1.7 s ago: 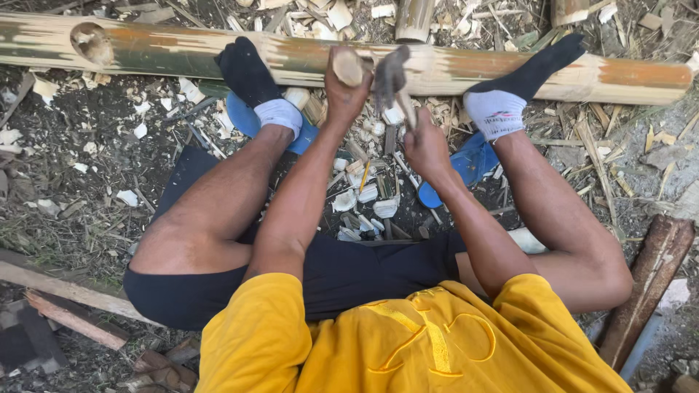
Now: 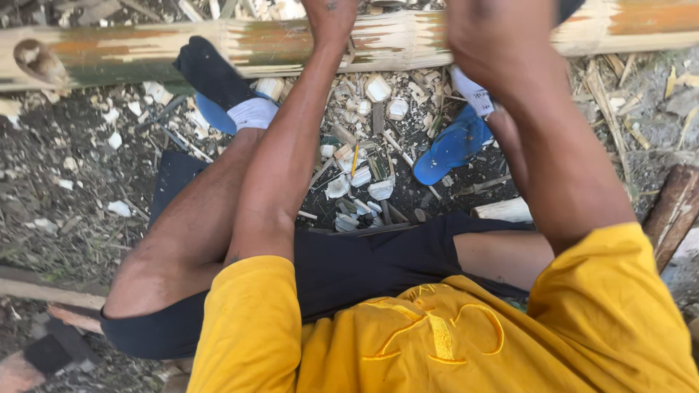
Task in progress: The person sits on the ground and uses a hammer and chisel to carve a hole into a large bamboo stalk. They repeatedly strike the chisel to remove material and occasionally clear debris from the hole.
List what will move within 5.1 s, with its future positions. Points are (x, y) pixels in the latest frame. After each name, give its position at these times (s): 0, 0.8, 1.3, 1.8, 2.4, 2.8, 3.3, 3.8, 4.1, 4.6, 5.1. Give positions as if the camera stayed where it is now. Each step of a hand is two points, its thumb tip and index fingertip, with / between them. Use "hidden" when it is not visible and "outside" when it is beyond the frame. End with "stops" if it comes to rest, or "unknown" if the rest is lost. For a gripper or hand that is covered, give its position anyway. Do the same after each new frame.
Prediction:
claw hammer with wooden handle: hidden outside (364, 0) outside (416, 95) (413, 87) (413, 93) (410, 92) (435, 73) (483, 49) (529, 45)
chisel with round wooden handle: hidden outside outside (339, 1) (333, 31) (317, 1) (332, 17) (347, 10) outside (325, 0) (327, 19)

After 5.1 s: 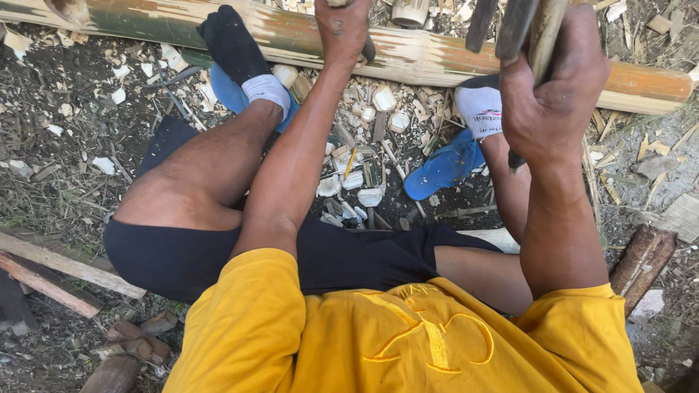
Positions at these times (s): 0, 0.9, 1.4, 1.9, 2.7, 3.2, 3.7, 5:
claw hammer with wooden handle: (542, 44) (387, 13) (439, 18) (446, 49) (454, 84) (471, 71) (420, 38) (460, 30)
chisel with round wooden handle: (352, 17) (354, 28) (363, 26) (364, 40) (352, 15) (363, 26) (374, 36) (368, 48)
left hand: outside (383, 17)/outside (387, 33)/(370, 9) (385, 41)/(378, 19) outside unknown
right hand: (516, 44)/(526, 30) (424, 45)/(425, 8) (438, 28)/(436, 11) (499, 22)/(498, 43) (450, 111)/(453, 104) (462, 92)/(460, 91) (437, 69)/(444, 50) (463, 53)/(466, 43)

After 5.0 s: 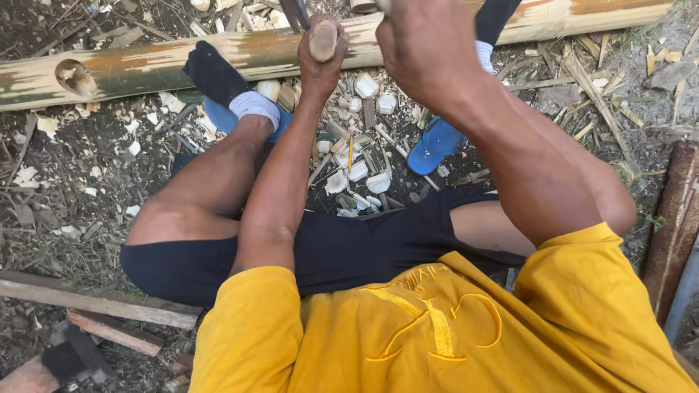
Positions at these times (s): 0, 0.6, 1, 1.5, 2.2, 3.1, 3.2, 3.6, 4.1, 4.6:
claw hammer with wooden handle: (382, 4) (370, 7) (361, 56) (399, 79) (394, 48) (351, 10) (340, 37) (372, 4) (372, 47) (392, 48)
chisel with round wooden handle: (323, 46) (327, 50) (330, 63) (307, 43) hidden (317, 34) (311, 46) (313, 41) (315, 35) (280, 35)
left hand: (345, 42)/(333, 28) (346, 52)/(338, 36) (347, 53)/(330, 36) (321, 25)/(292, 19) unknown
right hand: (394, 25)/(392, 15) (397, 52)/(403, 21) (387, 82)/(389, 67) (402, 103)/(403, 97) (394, 69)/(391, 66) (367, 37)/(367, 15) (369, 55)/(369, 37) (368, 32)/(377, 0) (384, 79)/(386, 66) (396, 72)/(393, 65)

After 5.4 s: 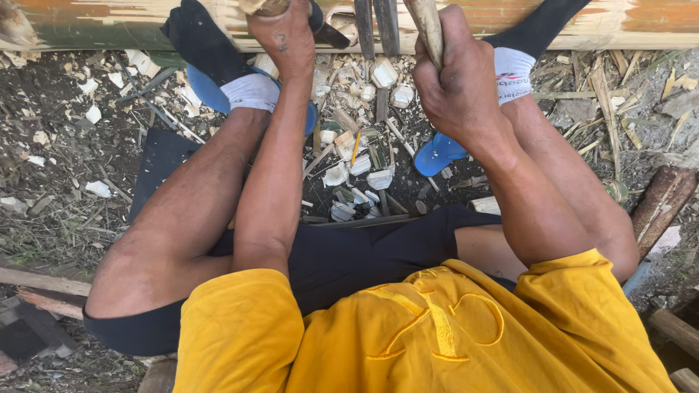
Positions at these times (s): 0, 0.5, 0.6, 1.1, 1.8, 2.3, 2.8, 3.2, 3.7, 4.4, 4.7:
claw hammer with wooden handle: (426, 27) (338, 5) (329, 4) (363, 2) outside (388, 45) (394, 45) (438, 46) (457, 68) (534, 72) (433, 140)
chisel with round wooden handle: (295, 11) (311, 17) (303, 17) outside (350, 33) (347, 37) (349, 50) outside (352, 63) (361, 59) (368, 82)
left hand: outside outside outside (362, 0)/outside (381, 40)/(361, 16) (376, 50)/(357, 22) (384, 46)/(366, 17) outside (378, 64)/(375, 46) (375, 58)/(367, 35) (386, 93)/(385, 69)
right hand: (427, 50)/(431, 42) (377, 30)/(376, 8) (371, 28)/(373, 6) (405, 36)/(403, 5) (448, 59)/(458, 29) (428, 86)/(432, 69) (419, 87)/(422, 71) (431, 72)/(433, 65) (443, 84)/(458, 76) (515, 117)/(500, 100) (415, 126)/(423, 125)

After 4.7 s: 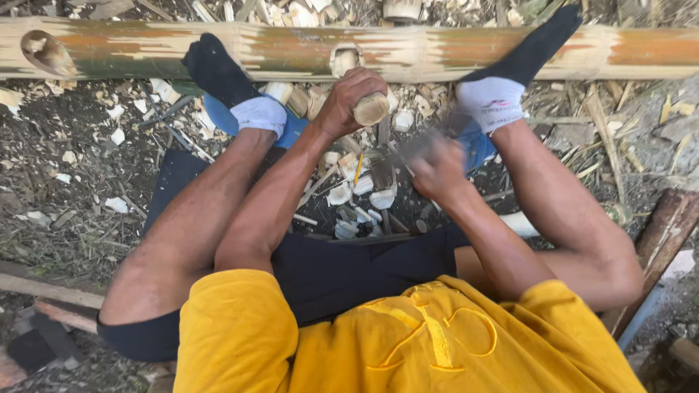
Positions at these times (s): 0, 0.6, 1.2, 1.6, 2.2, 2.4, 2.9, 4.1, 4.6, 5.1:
claw hammer with wooden handle: (426, 156) (387, 128) (428, 118) (436, 96) (391, 84) (394, 111) (451, 90) (418, 165) (421, 172) (426, 177)
chisel with round wooden handle: (366, 104) (359, 100) (335, 49) (329, 36) (341, 77) (344, 88) (362, 97) (377, 107) (366, 102) (367, 96)
left hand: (382, 113)/(381, 92) (374, 111)/(378, 92) (367, 48)/(340, 24) (356, 35)/(346, 28) (366, 87)/(353, 60) (362, 89)/(358, 78) (373, 99)/(362, 80) (388, 130)/(402, 117) (373, 125)/(388, 103) (381, 106)/(382, 87)
right hand: (409, 144)/(417, 142) (387, 139)/(396, 133) (424, 130)/(426, 140) (432, 108)/(432, 119) (400, 102)/(408, 101) (387, 119)/(400, 112) (446, 110)/(443, 104) (413, 175)/(420, 170) (414, 182)/(417, 172) (413, 165)/(416, 168)

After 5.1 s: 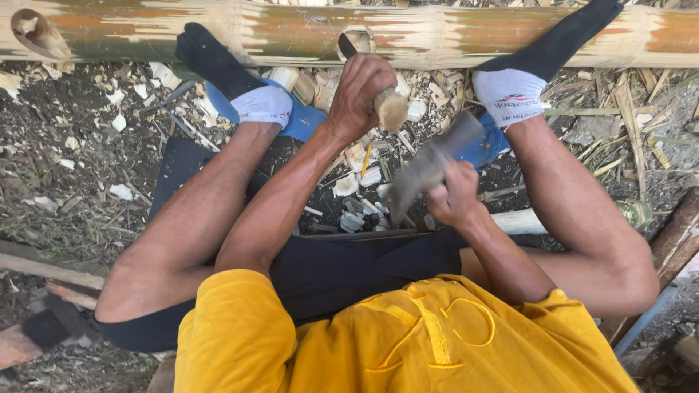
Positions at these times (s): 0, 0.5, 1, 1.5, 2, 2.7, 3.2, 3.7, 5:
claw hammer with wooden handle: (437, 180) (466, 232) (415, 162) (420, 151) (408, 163) (373, 147) (369, 103) (377, 81) (411, 99)
chisel with round wooden handle: (377, 88) (371, 85) (367, 78) (367, 103) (357, 99) (349, 85) (333, 73) (335, 59) (367, 53)
left hand: (391, 98)/(393, 80) (394, 95)/(384, 76) (380, 85)/(373, 69) (368, 125)/(392, 109) (358, 106)/(375, 102) (358, 103)/(366, 79) (362, 76)/(363, 53) (362, 70)/(365, 46) (406, 51)/(396, 34)
right hand: (423, 167)/(426, 169) (422, 178)/(424, 171) (403, 148)/(407, 145) (417, 159)/(429, 169) (405, 176)/(421, 173) (373, 168)/(397, 157) (371, 130)/(391, 121) (378, 111)/(395, 102) (414, 109)/(418, 120)

